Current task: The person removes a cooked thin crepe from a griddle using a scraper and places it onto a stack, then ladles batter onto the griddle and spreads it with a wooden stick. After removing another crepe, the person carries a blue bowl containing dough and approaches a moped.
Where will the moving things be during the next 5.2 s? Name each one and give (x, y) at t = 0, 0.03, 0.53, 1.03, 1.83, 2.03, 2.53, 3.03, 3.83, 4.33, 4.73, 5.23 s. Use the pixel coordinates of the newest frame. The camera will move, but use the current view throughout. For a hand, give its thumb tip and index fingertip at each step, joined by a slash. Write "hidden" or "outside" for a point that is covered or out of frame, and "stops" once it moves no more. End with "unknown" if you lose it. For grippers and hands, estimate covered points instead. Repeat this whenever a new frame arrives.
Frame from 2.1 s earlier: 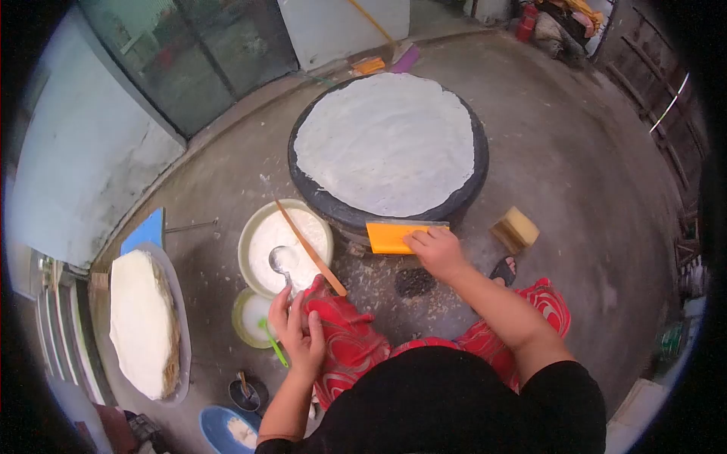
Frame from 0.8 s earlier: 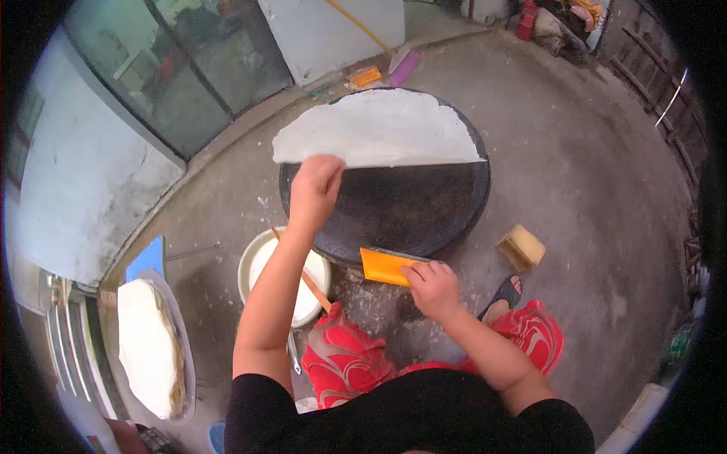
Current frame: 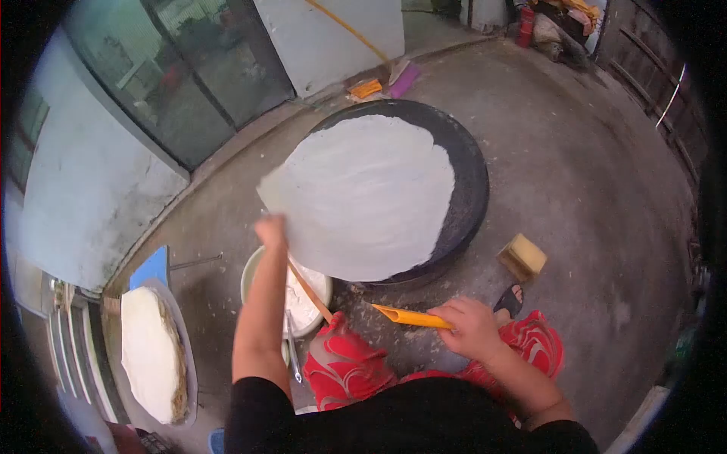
large thin white crepe: (361, 199) (354, 199) (330, 94) (383, 199) (381, 199) (379, 198) (376, 198) (375, 202) (345, 238) (122, 260) (132, 352) (148, 356)
orange scraper with metal blade: (413, 318) (415, 317) (413, 315) (414, 319) (411, 323) (413, 316) (428, 312) (440, 324) (444, 311) (196, 306) (203, 356) (278, 277)
left hand: (281, 216)/(279, 218) (273, 202)/(271, 204) (376, 97)/(377, 92) (391, 242)/(372, 229) (347, 292)/(357, 251) (344, 282)/(358, 252) (338, 277)/(347, 260) (342, 275)/(347, 266) (271, 265)/(272, 258) (67, 316)/(62, 304) (153, 422)/(144, 411) (165, 418)/(160, 412)
right hand: (442, 328)/(434, 313) (444, 328)/(436, 312) (445, 329)/(437, 312) (443, 332)/(437, 317) (435, 333)/(428, 319) (437, 329)/(430, 314) (449, 321)/(440, 299) (459, 295)/(460, 298) (455, 276)/(454, 260) (161, 264)/(149, 256) (161, 336)/(144, 321) (253, 256)/(255, 248)

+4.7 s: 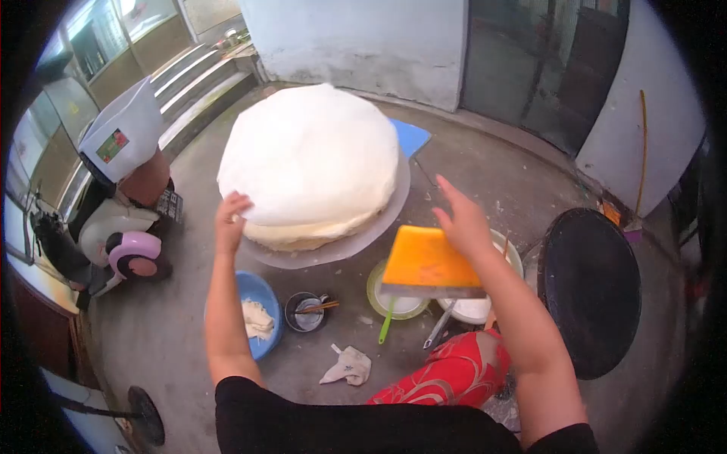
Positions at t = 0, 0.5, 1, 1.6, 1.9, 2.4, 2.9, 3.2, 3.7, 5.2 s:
large thin white crepe: (309, 154) (313, 173) stops
orange scraper with metal blade: (432, 262) (533, 281) (508, 269) (342, 196) stops
blue plastic bowl with dough: (252, 316) (252, 316) (252, 316) (252, 316) (252, 316) (252, 316) (252, 316) (252, 316) (252, 316) (234, 320)
left hand: (240, 220)/(249, 205) (255, 231)/(258, 221) (288, 238)/(289, 227) (362, 355)/(361, 342) (357, 376)/(351, 356) (407, 359)/(410, 344) (470, 374)/(476, 351) (476, 368)/(483, 344) (472, 370)/(477, 341) (236, 340)/(242, 338)
right hand: (442, 210)/(444, 179) (544, 252)/(545, 248) (509, 247)/(501, 251) (365, 217)/(366, 213) (488, 297)/(486, 290) (522, 435)/(525, 425) (516, 449)/(522, 438) (508, 444)/(513, 434) (499, 419)/(503, 412) (487, 417)/(485, 409)

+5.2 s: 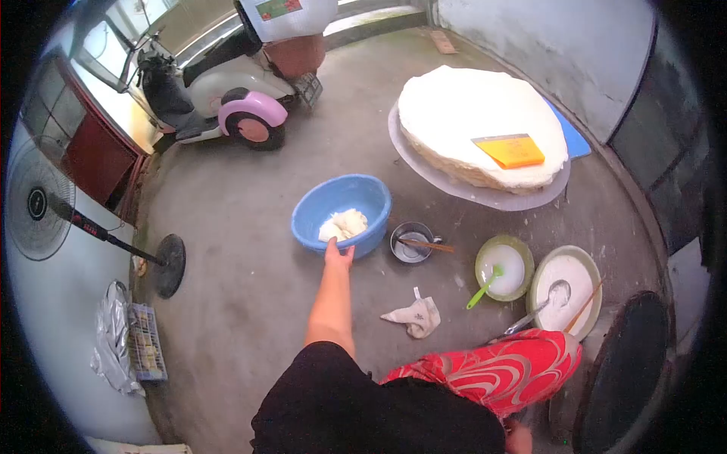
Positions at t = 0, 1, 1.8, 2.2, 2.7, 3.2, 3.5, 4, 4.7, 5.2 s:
blue plastic bowl with dough: (341, 217) (622, 230) (648, 272) (664, 269) hidden (119, 180) (125, 177) (130, 55) (154, 91) (166, 123)
left hand: (331, 236)/(336, 238) (573, 306)/(572, 283) (630, 319)/(621, 303) (646, 325)/(631, 308) unknown
right hand: (506, 429)/(508, 421) outside/(534, 447) (520, 448)/(518, 437) outside unknown

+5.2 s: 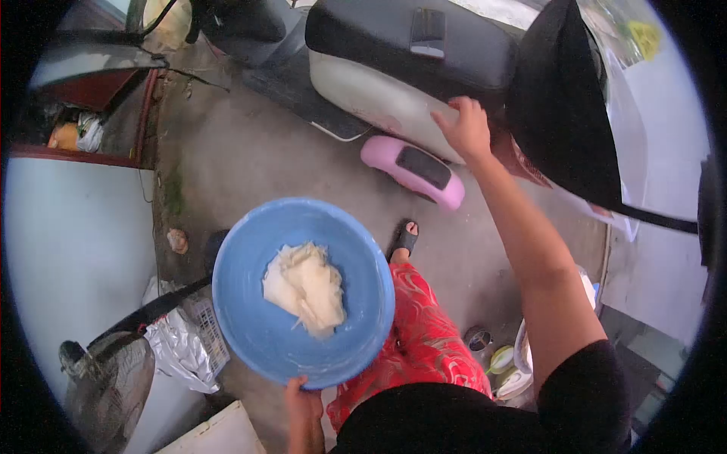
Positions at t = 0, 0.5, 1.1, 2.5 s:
blue plastic bowl with dough: (303, 292) (309, 284) (334, 239) (579, 131)
left hand: (304, 380)/(295, 357) (292, 384)/(298, 371) (267, 371)/(261, 331) (402, 380)/(401, 357)
right hand: (434, 117)/(455, 104) (403, 46)/(446, 41) (513, 124)/(557, 123) (425, 421)/(427, 415)

